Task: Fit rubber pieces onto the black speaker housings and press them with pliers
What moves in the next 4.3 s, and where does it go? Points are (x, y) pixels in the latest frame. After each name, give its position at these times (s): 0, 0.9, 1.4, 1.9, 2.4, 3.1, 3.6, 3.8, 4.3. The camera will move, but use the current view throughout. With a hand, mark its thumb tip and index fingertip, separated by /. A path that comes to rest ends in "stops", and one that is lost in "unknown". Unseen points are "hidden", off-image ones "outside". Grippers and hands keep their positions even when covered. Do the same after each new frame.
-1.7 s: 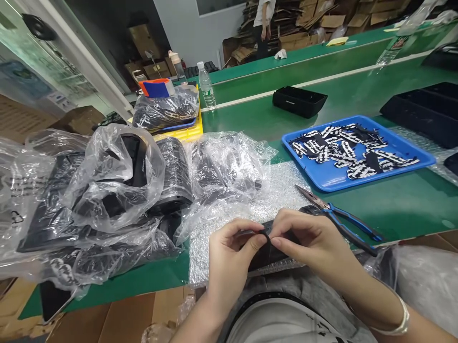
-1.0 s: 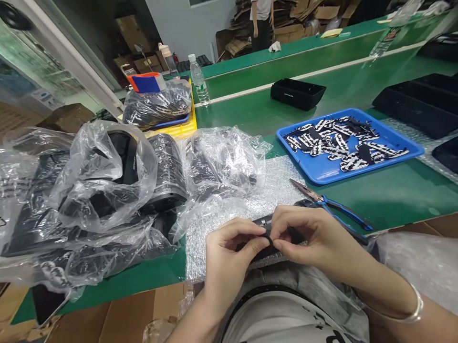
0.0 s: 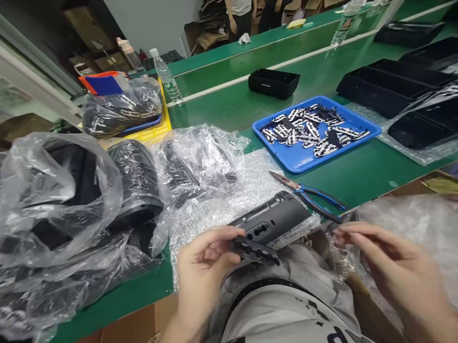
black speaker housing: (270, 222) (245, 238) (245, 238) (252, 230) (255, 232) (258, 243) (252, 242) (253, 242) (257, 239)
black rubber button strip: (255, 252) (246, 227) (241, 229) (247, 220) (251, 226) (258, 238) (252, 237) stops
left hand: (242, 248)/(236, 237) (236, 245)/(232, 225) (232, 235)/(235, 229) (234, 229)/(237, 230) (237, 235)/(240, 233) (244, 253)/(250, 250) (244, 251)/(249, 248) (248, 252)/(249, 245) (235, 247)/(241, 254)
right hand: (338, 237)/(330, 235) (247, 232)/(244, 228) (246, 237)/(242, 230) (255, 208)/(264, 216) (261, 217)/(267, 219) (268, 228)/(273, 236) (265, 237)/(260, 241) (272, 232)/(264, 231) (271, 226)/(277, 235)

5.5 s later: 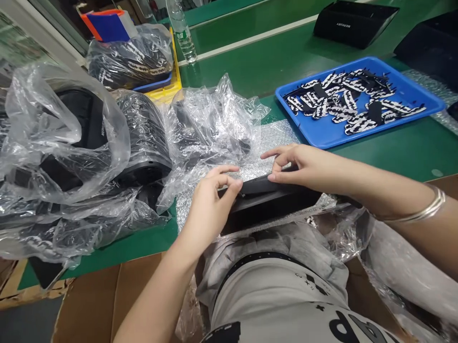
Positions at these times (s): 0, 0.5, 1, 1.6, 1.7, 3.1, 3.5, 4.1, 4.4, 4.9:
black speaker housing: (266, 201) (269, 202) (266, 203) (269, 211) (267, 210) (266, 212) (275, 202) (277, 215) (278, 221) (277, 225)
black rubber button strip: (257, 186) (259, 184) (260, 185) (268, 205) (265, 206) (265, 207) hidden hidden hidden hidden
blue-handled needle-nose pliers: (323, 160) (323, 160) (323, 160) (323, 160) (323, 160) (323, 160) (320, 162) (336, 169) (301, 179) (289, 189)
left hand: (240, 179)/(239, 200) (243, 178)/(241, 198) (244, 183)/(242, 201) (262, 220)/(260, 213) (257, 220)/(259, 212) (253, 217)/(265, 216) (252, 225)/(274, 199) unknown
right hand: (265, 178)/(282, 185) (263, 171)/(278, 180) (266, 175)/(279, 184) (282, 208)/(280, 210) (282, 214)/(275, 208) (285, 207)/(278, 210) (309, 173)/(322, 155) (343, 186)/(341, 184) (342, 178)/(322, 175) (320, 178)/(307, 186)

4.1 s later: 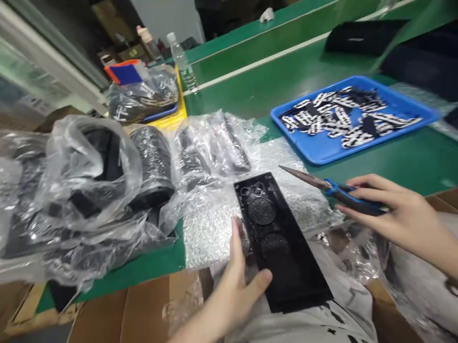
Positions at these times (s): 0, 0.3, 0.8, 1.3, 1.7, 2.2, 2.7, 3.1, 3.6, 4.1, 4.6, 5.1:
black speaker housing: (281, 236) (278, 243) (277, 243) (268, 235) (275, 237) (280, 235) (281, 236) (279, 236) (275, 239) (334, 176) (276, 184) (279, 181)
blue-handled needle-nose pliers: (332, 189) (301, 200) (291, 210) (313, 219) (321, 225) (314, 244) (323, 245) (320, 245) (341, 255) (338, 221) (335, 186) (335, 186)
right hand: (343, 205)/(342, 201) (339, 198)/(320, 194) (320, 196)/(309, 203) (337, 221)/(328, 217) (353, 224)/(334, 223) (361, 233)/(338, 235) (344, 237)/(330, 235) (358, 231)/(338, 236) (377, 246)/(359, 249) unknown

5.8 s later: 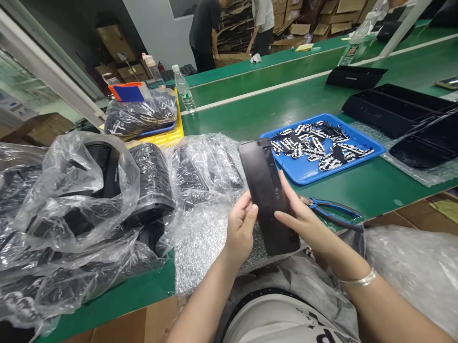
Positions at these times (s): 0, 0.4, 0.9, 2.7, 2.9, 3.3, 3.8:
black speaker housing: (269, 197) (265, 197) (262, 198) (262, 83) stops
black speaker housing in a clear plastic bag: (229, 167) (229, 167) (229, 167) (229, 167) (224, 165) (233, 168) (242, 185)
left hand: (261, 204)/(263, 184) (266, 210)/(261, 188) (269, 216)/(257, 191) (221, 234)/(234, 222) (245, 211)/(255, 190) (208, 188)/(210, 200) (203, 206)/(196, 201)
right hand: (271, 212)/(279, 173) (278, 248)/(280, 204) (273, 249)/(279, 205) unknown

